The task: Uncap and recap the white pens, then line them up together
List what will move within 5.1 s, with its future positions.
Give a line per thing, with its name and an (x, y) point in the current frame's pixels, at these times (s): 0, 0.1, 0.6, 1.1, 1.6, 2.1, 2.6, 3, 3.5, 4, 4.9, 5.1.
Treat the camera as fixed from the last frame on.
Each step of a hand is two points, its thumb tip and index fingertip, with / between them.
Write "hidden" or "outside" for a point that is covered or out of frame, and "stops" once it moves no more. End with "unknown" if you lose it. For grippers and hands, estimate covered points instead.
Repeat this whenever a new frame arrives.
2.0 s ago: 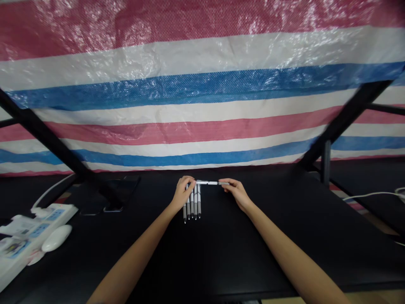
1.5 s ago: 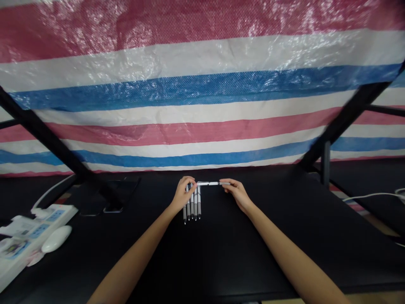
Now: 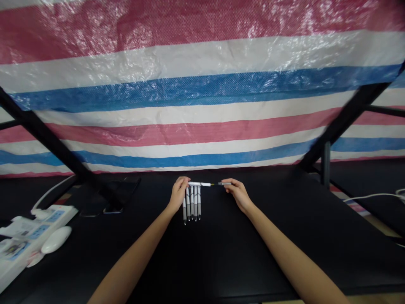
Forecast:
left hand: (187, 178)/(187, 188) (185, 177)/(185, 187) (181, 177)/(184, 183) (184, 177)/(183, 187) (189, 178)/(190, 188) (193, 181)/(193, 189) (194, 181)/(193, 190) (192, 181)/(193, 190) (192, 181)/(193, 188) (191, 180)/(193, 184) stops
right hand: (224, 186)/(222, 182) (225, 185)/(222, 182) (225, 184)/(223, 181) (225, 185)/(222, 182) (222, 186)/(220, 182) (220, 186)/(218, 183) (219, 186)/(217, 183) (221, 181)/(220, 194) (224, 179)/(226, 198) (223, 178)/(225, 196) (223, 179)/(222, 194) (224, 178)/(223, 193)

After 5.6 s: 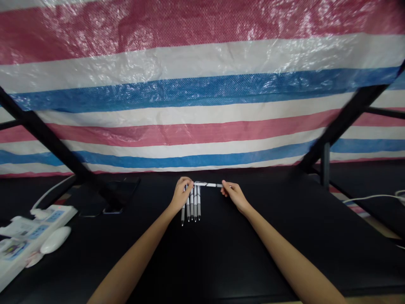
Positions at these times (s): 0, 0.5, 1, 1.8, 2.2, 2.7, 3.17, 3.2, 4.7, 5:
white pen with gray grip: (209, 184) (209, 184) (209, 184) (209, 185) (210, 185) (210, 185) (204, 190) (204, 190) (187, 198) (187, 198)
left hand: (192, 182)/(193, 188) (192, 183)/(194, 183) (192, 181)/(193, 188) (192, 183)/(194, 183) (193, 184)/(195, 184) (193, 184)/(194, 183) (193, 182)/(190, 177) stops
right hand: (222, 180)/(222, 192) (222, 180)/(222, 194) (222, 180)/(222, 193) (222, 180)/(222, 194) (224, 178)/(226, 197) (227, 177)/(228, 199) (213, 194)/(217, 206) (213, 195)/(216, 206) (219, 185)/(216, 197) (219, 185)/(216, 197)

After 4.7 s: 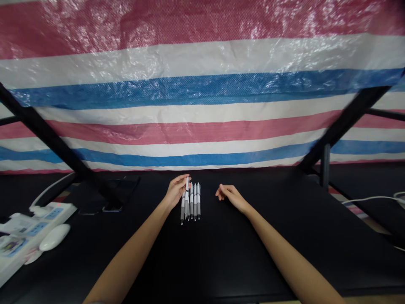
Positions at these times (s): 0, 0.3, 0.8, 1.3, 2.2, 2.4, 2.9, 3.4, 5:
white pen with gray grip: (187, 197) (187, 197) (186, 196) (186, 196) (187, 196) (187, 197) (189, 199) (190, 201) (222, 201)
white pen with gray grip: (183, 205) (183, 205) (183, 205) (183, 205) (183, 205) (183, 205) (183, 205) (183, 205) (217, 207)
white pen with gray grip: (188, 203) (188, 203) (188, 203) (188, 203) (188, 203) (188, 203) (188, 203) (188, 203) (219, 202)
white pen with gray grip: (192, 201) (192, 201) (192, 201) (192, 201) (192, 201) (192, 201) (192, 201) (192, 201) (224, 201)
white pen with gray grip: (195, 202) (195, 202) (195, 202) (195, 202) (195, 202) (195, 202) (195, 202) (195, 202) (226, 202)
white pen with gray grip: (199, 201) (199, 201) (199, 201) (199, 201) (199, 201) (199, 201) (199, 201) (199, 201) (229, 201)
left hand: (188, 178)/(189, 175) (189, 179)/(189, 177) (188, 178)/(189, 174) (188, 179)/(188, 176) (186, 178)/(186, 175) (187, 178)/(186, 176) (190, 179)/(189, 175) (187, 189)/(190, 182) (220, 218)/(223, 205)
right hand: (220, 184)/(216, 196) (219, 184)/(216, 196) (220, 184)/(216, 196) (220, 184)/(216, 196) (220, 183)/(216, 196) (220, 183)/(216, 196) (220, 183)/(216, 196) (220, 183)/(216, 196) (236, 175)/(230, 185)

